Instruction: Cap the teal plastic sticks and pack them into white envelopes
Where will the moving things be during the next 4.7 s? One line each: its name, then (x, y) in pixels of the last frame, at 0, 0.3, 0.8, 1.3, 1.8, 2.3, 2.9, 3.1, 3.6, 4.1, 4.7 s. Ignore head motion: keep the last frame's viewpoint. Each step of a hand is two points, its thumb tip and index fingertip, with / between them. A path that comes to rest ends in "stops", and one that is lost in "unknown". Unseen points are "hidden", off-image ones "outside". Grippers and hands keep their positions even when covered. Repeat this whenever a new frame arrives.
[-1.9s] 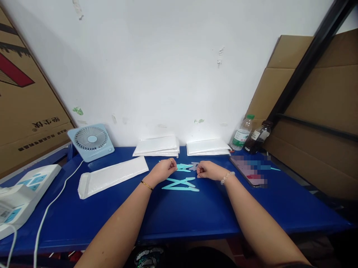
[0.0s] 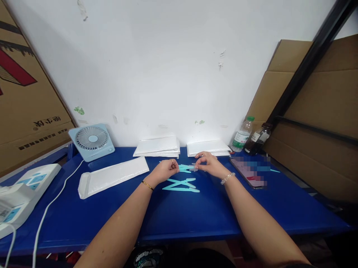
left hand: (179, 170)/(177, 171) (179, 173)/(177, 172) (175, 171)/(174, 173) (178, 170)/(176, 172) (182, 177)/(180, 176) (172, 167)/(171, 169) (173, 161)/(173, 164) (176, 161)/(174, 167) (178, 161)/(177, 169) (177, 162)/(176, 163) (177, 162)/(177, 162)
right hand: (195, 167)/(196, 168) (202, 166)/(201, 166) (202, 167)/(203, 169) (195, 170)/(197, 172) (195, 173)/(196, 175) (199, 172)/(199, 172) (199, 166)/(198, 167) (201, 159)/(200, 159) (202, 155)/(202, 156) (199, 160)/(200, 161) (199, 160)/(200, 161)

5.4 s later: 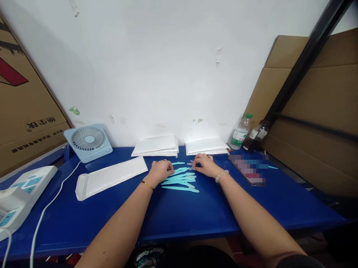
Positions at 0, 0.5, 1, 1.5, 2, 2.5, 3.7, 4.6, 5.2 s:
left hand: (174, 171)/(172, 171) (172, 169)/(171, 174) (175, 167)/(174, 170) (177, 167)/(175, 170) (177, 167)/(175, 170) (174, 169)/(174, 167) (176, 169)/(175, 168) (173, 167)/(174, 167) (180, 178)/(177, 162)
right hand: (194, 168)/(194, 168) (195, 161)/(194, 161) (196, 161)/(194, 160) (194, 163)/(193, 160) (195, 161)/(195, 159) (194, 163)/(193, 162) (190, 165)/(189, 166) (190, 167)/(188, 166) (187, 174)/(185, 161)

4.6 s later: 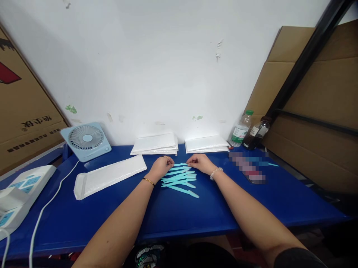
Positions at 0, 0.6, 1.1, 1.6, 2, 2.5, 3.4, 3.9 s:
white padded envelope: (111, 176) (111, 176) (111, 176) (111, 176) (111, 176) (113, 175) (149, 192) (170, 183)
bunch of teal plastic sticks: (180, 178) (181, 177) (181, 178) (185, 172) (189, 157) (214, 156) (214, 153) (216, 151)
left hand: (173, 165)/(174, 165) (179, 176)/(177, 161) (177, 183)/(177, 179) (180, 175)/(178, 172) (195, 168)/(193, 169) (134, 168)/(121, 157) (149, 190)/(170, 181) (185, 193)/(188, 166)
right hand: (189, 165)/(187, 164) (187, 172)/(184, 160) (188, 183)/(185, 178) (185, 177)/(182, 166) (205, 154)/(195, 139) (208, 145)/(206, 147) (209, 142)/(209, 143) (212, 140)/(211, 141)

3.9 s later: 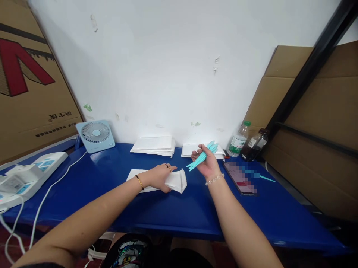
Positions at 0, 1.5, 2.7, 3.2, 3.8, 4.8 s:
white padded envelope: (157, 180) (153, 163) (190, 136) (202, 148) stops
white padded envelope: (153, 144) (153, 144) (153, 144) (153, 144) (163, 158) (138, 149)
left hand: (170, 192)/(178, 168) (154, 160)/(155, 141) (143, 145)/(141, 139) (148, 152)/(148, 153) (140, 147)/(148, 145) (130, 132)/(131, 128)
right hand: (201, 145)/(201, 146) (148, 122)/(146, 127) (202, 125)/(205, 133) (176, 141)/(178, 143) (173, 163)/(174, 160) (164, 176)/(164, 166)

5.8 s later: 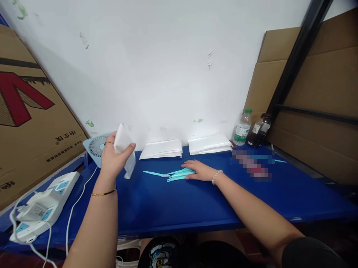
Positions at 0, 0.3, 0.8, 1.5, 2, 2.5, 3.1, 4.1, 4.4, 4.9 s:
white padded envelope: (131, 173) (124, 182) stops
right hand: (188, 175)/(182, 165) (200, 162)/(197, 161) (198, 172)/(194, 171) (198, 168)/(188, 166) (197, 177)/(188, 182) (197, 176)/(188, 182) (197, 176)/(188, 182) (190, 165)/(191, 167) (191, 165)/(192, 167) (193, 164)/(195, 164)

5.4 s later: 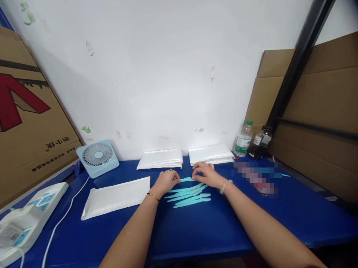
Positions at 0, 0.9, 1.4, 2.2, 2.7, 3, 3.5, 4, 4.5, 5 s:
left hand: (180, 181)/(179, 182) (186, 185)/(183, 186) (179, 185)/(176, 179) (183, 190)/(181, 185) (178, 181)/(177, 180) (188, 189)/(184, 185) (179, 180)/(177, 179) (187, 194)/(184, 194) (189, 196)/(185, 189) (186, 191)/(184, 193)
right hand: (192, 179)/(194, 181) (200, 185)/(202, 183) (200, 178)/(201, 177) (198, 181)/(200, 181) (202, 180)/(205, 180) (207, 194)/(208, 190) (204, 179)/(206, 179) (200, 195)/(202, 191) (206, 190)/(207, 188) (207, 193)/(207, 191)

